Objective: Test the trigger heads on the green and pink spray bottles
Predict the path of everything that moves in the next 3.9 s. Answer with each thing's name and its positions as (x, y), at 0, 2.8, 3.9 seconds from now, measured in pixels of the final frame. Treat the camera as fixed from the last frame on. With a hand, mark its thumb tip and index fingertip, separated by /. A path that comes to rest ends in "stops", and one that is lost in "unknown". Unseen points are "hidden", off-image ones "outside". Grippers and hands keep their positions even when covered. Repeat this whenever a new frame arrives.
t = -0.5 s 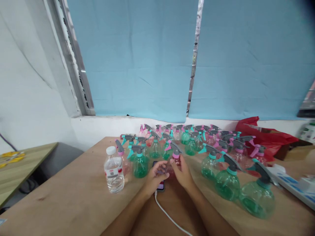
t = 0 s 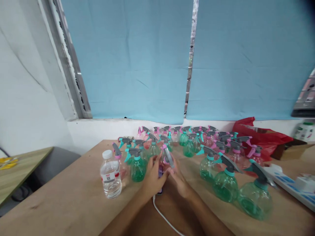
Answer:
green spray bottle: (190, 146) hidden (174, 171)
left hand: (168, 170)/(164, 153) (168, 128)/(168, 126) (158, 163)/(160, 164)

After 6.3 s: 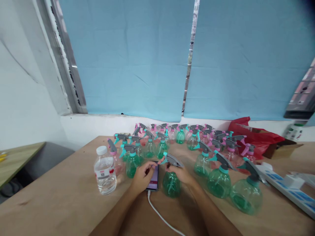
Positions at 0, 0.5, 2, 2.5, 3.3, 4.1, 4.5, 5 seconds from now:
green spray bottle: (171, 180) (172, 181) (171, 176) (179, 156) (177, 146) stops
green spray bottle: (203, 162) (203, 162) (203, 162) (203, 162) (203, 162) (203, 162) (201, 161) (162, 165)
left hand: (155, 166)/(157, 167) (156, 167)/(158, 168) (151, 168)/(150, 174) (151, 168)/(152, 173) (152, 168)/(153, 174) (151, 166)/(153, 170) (151, 166)/(154, 169) (163, 177)/(158, 155)
right hand: (168, 169)/(162, 162) (169, 171)/(164, 168) (168, 162)/(165, 157) (173, 155)/(182, 150) (172, 150)/(184, 148) (203, 144)/(206, 141) (200, 146)/(202, 145) (162, 149)/(163, 151)

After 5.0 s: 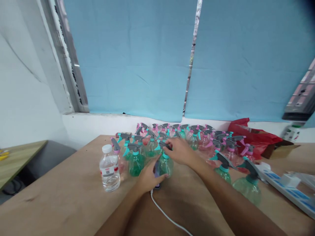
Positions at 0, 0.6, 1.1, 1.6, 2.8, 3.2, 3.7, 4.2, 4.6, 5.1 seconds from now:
green spray bottle: (165, 163) (169, 169) (172, 171) stops
left hand: (166, 175)/(160, 154) (167, 174)/(164, 161) (158, 164)/(159, 166) (156, 161)/(156, 164) (154, 159)/(154, 163) (154, 160)/(154, 163) (154, 160)/(155, 164) (155, 161)/(155, 164) stops
right hand: (165, 148)/(166, 150) (164, 158)/(160, 153) (165, 158)/(163, 154) (167, 158)/(166, 157) (168, 159)/(164, 152) (169, 159)/(167, 158) (170, 160)/(165, 154) (172, 161)/(169, 160) (171, 161)/(165, 156) (171, 161)/(168, 160)

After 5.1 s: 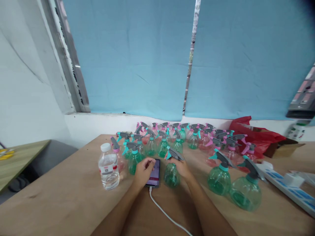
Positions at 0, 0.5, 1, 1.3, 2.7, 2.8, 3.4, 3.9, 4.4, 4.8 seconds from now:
green spray bottle: (172, 171) (171, 165) (189, 155) (190, 153) (188, 145) stops
green spray bottle: (220, 176) (220, 176) (220, 176) (220, 176) (220, 176) (220, 176) (220, 176) (220, 176) (217, 176) (174, 168)
right hand: (170, 160)/(167, 159) (166, 157)/(167, 151) (183, 150)/(194, 149) (184, 152)/(195, 150) (193, 151)/(192, 147) (193, 152)/(194, 147) (189, 156)/(194, 155) (193, 157)/(192, 158) (218, 157)/(213, 148) (177, 152)/(173, 145)

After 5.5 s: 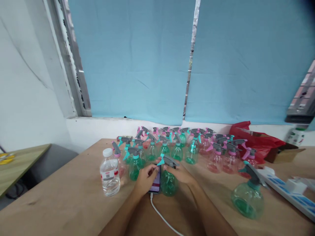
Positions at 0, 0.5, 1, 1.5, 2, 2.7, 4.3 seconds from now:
green spray bottle: (169, 179) (170, 181) (170, 182) (171, 183) (171, 183) (171, 182) (197, 165)
left hand: (158, 168)/(159, 173) (158, 168)/(158, 173) (158, 169)/(159, 174) (156, 169)/(157, 174) (155, 170)/(156, 175) (157, 170)/(156, 176) (140, 160)/(131, 158)
right hand: (163, 166)/(159, 160) (166, 168)/(163, 165) (165, 168)/(162, 167) (167, 170)/(161, 167) (167, 171)/(163, 170) (169, 170)/(164, 167) (193, 155)/(213, 152)

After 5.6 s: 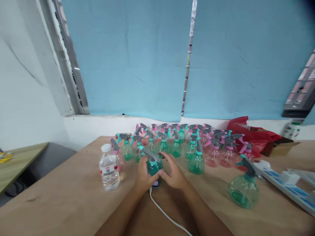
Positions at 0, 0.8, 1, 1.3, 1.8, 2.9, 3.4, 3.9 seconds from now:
green spray bottle: (154, 164) (174, 172) (172, 175) stops
left hand: (159, 170)/(151, 157) (154, 162)/(156, 163) (155, 163)/(157, 164) (154, 163)/(156, 164) (154, 163)/(156, 164) (156, 164)/(158, 167) stops
right hand: (160, 171)/(161, 153) (170, 159)/(166, 155) (168, 163)/(165, 161) (166, 164)/(162, 160) (165, 164)/(160, 162) (166, 165)/(161, 163) stops

